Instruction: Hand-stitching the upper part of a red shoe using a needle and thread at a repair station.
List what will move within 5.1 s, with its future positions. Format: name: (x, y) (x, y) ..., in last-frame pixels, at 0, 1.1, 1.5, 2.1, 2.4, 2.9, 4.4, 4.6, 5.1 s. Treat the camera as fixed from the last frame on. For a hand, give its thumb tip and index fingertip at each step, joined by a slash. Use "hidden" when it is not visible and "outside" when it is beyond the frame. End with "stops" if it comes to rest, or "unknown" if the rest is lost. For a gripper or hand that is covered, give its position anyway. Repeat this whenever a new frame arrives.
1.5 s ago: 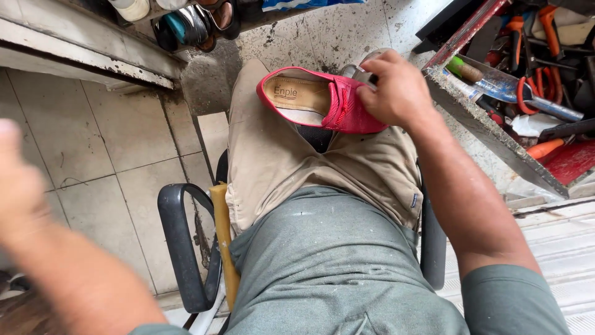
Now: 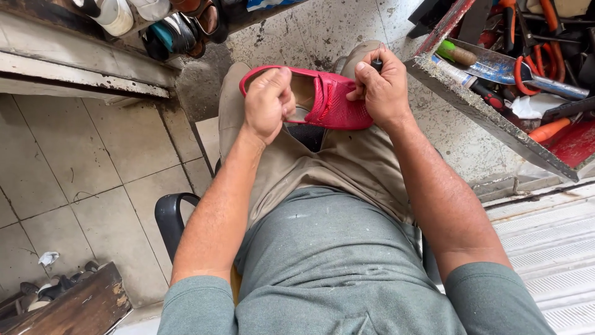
red loafer shoe: (314, 99) (319, 111) (319, 111) (320, 121) (320, 121) (320, 121) (320, 121) (320, 121) (324, 109)
wooden-handled stitching awl: (377, 65) (378, 70) (367, 75) (387, 68) (396, 76) (408, 78) (384, 101) (386, 103) (387, 106)
left hand: (287, 70)/(280, 95) (293, 87)/(287, 107) (282, 82)/(276, 102) (235, 102)/(234, 108) (289, 94)/(285, 83) (376, 43)/(370, 59) (364, 85)/(357, 84) (351, 91)/(353, 86) (320, 104)/(311, 78)
right hand: (359, 66)/(365, 72) (359, 70)/(365, 77) (350, 76)/(355, 82) (379, 85)/(382, 60) (389, 86)/(384, 59) (405, 86)/(410, 75) (382, 102)/(382, 96) stops

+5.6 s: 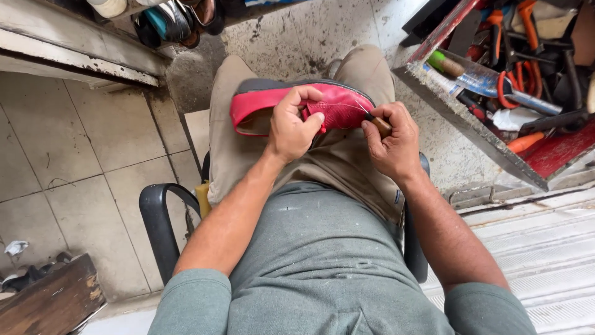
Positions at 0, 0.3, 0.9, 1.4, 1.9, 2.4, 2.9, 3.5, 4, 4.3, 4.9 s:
red loafer shoe: (305, 107) (294, 117) (300, 115) stops
wooden-handled stitching awl: (377, 122) (364, 123) (372, 121) (372, 95) (351, 112) (338, 115) (337, 115) (331, 115) (378, 103) (386, 92) (390, 83)
thin red thread: (337, 104) (326, 109) (335, 108) (333, 104) (321, 106) (321, 105) (320, 106) (328, 105) (334, 104) (345, 100) (363, 81)
left hand: (321, 117)/(321, 96) (320, 124)/(303, 105) (311, 117)/(307, 105) (321, 119)/(307, 101) (310, 114)/(308, 103) (310, 112)/(306, 99) stops
right hand: (365, 120)/(373, 113) (353, 121)/(361, 113) (357, 124)/(369, 112) (360, 100)/(375, 84) (339, 116)/(339, 102) (335, 120)/(333, 111) (334, 121)/(331, 111) (334, 119)/(330, 114) (365, 107)/(374, 90) (373, 102)/(385, 84) (382, 92)/(394, 69)

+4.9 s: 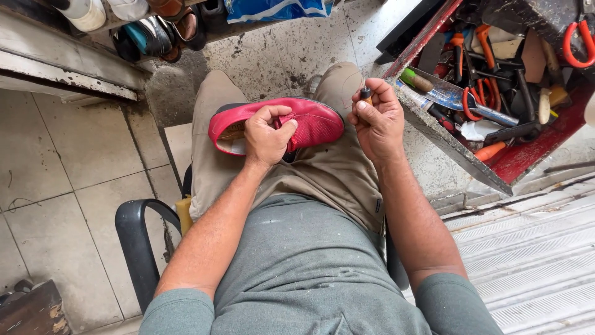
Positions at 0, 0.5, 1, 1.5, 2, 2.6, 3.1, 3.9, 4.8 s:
wooden-handled stitching awl: (365, 95) (379, 100) (330, 121) (316, 124) (314, 122) hidden hidden hidden hidden
thin red thread: (340, 92) (319, 103) (298, 115) hidden hidden hidden hidden hidden hidden
left hand: (292, 121)/(288, 109) (292, 121)/(289, 111) (292, 119)/(289, 111) (293, 118)/(289, 109) (293, 119)/(289, 110) (289, 122)/(285, 104) (283, 129)/(278, 102) (287, 127)/(282, 100) (281, 124)/(283, 117)
right hand: (358, 103)/(369, 82) (372, 107)/(382, 88) (323, 125)/(319, 114) (315, 128)/(308, 116) (314, 127)/(306, 114) (308, 120)/(308, 120) (304, 124)/(305, 122) (303, 123)/(303, 113) (300, 126)/(298, 117)

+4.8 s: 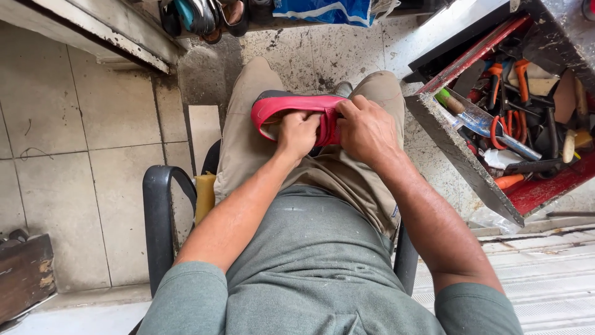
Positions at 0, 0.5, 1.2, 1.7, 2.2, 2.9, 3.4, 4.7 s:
wooden-handled stitching awl: hidden (342, 114) (341, 116) (343, 116) (400, 106) (367, 105) stops
left hand: (317, 118)/(321, 111) (331, 118)/(327, 103) (329, 118)/(329, 105) (325, 124)/(327, 111) (324, 117)/(326, 108) (308, 109)/(309, 113) (310, 97)/(307, 90) (309, 93)/(309, 91)
right hand: (341, 121)/(341, 113) (342, 122)/(338, 112) (342, 122)/(336, 113) (342, 123)/(337, 113) (393, 115)/(391, 94) (357, 109)/(359, 102) stops

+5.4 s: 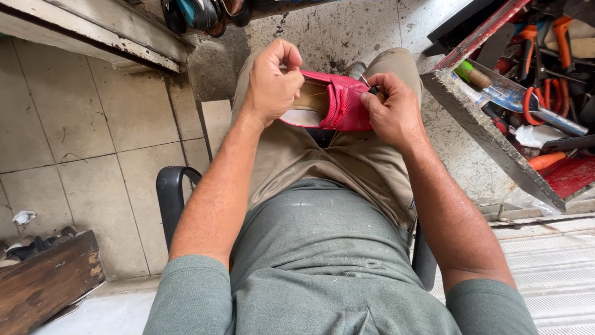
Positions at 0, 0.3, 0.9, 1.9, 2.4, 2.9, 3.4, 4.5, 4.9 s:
wooden-handled stitching awl: (375, 90) (371, 91) (370, 93) (507, 79) (395, 66) (371, 80) (384, 81) (370, 84) (391, 72)
thin red thread: (313, 94) (313, 92) hidden (179, 93) hidden hidden hidden hidden hidden
left hand: (293, 79)/(298, 69) (298, 84)/(299, 90) (295, 78)/(290, 82) outside (74, 108)/(63, 85) (306, 97)/(305, 97) (320, 105)/(316, 121) (305, 68)/(304, 89) (305, 66)/(307, 86)
right hand: (363, 95)/(364, 89) (363, 96)/(363, 90) (361, 96)/(362, 91) (515, 54)/(532, 46) (377, 70)/(381, 62) (366, 90)/(360, 96) (367, 87)/(366, 89) (356, 86)/(355, 92) (374, 75)/(374, 78)

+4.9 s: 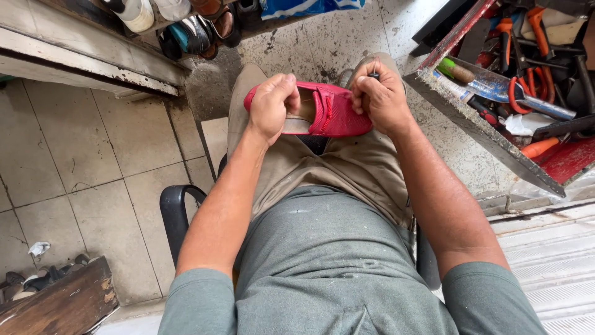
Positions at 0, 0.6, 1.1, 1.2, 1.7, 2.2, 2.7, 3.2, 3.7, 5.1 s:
red loafer shoe: (314, 109) (319, 112) (319, 112) (319, 112) (319, 112) (319, 112) (313, 107) (308, 123) stops
wooden-handled stitching awl: (373, 77) (404, 78) (398, 87) (398, 88) (396, 92) (377, 103) (373, 107) (369, 119) (363, 124) (349, 134)
thin red thread: hidden hidden hidden hidden hidden hidden (372, 77) (338, 119) (338, 123) (333, 120)
left hand: (292, 80)/(295, 99) (309, 74)/(307, 68) (368, 45)/(368, 61) (373, 35)/(365, 55) (366, 5)/(368, 25) (397, 5)/(406, 3) (323, 107)/(322, 76) (332, 131)/(316, 117) (328, 132)/(320, 119) (328, 128)/(318, 115)
right hand: (357, 82)/(358, 85) (395, 86)/(397, 70) (389, 93)/(397, 86) (389, 94)/(398, 87) (389, 99)/(392, 90) (374, 110)/(372, 99) (369, 114)/(368, 104) (362, 123)/(363, 109) (354, 129)/(357, 115) (340, 138)/(341, 127)

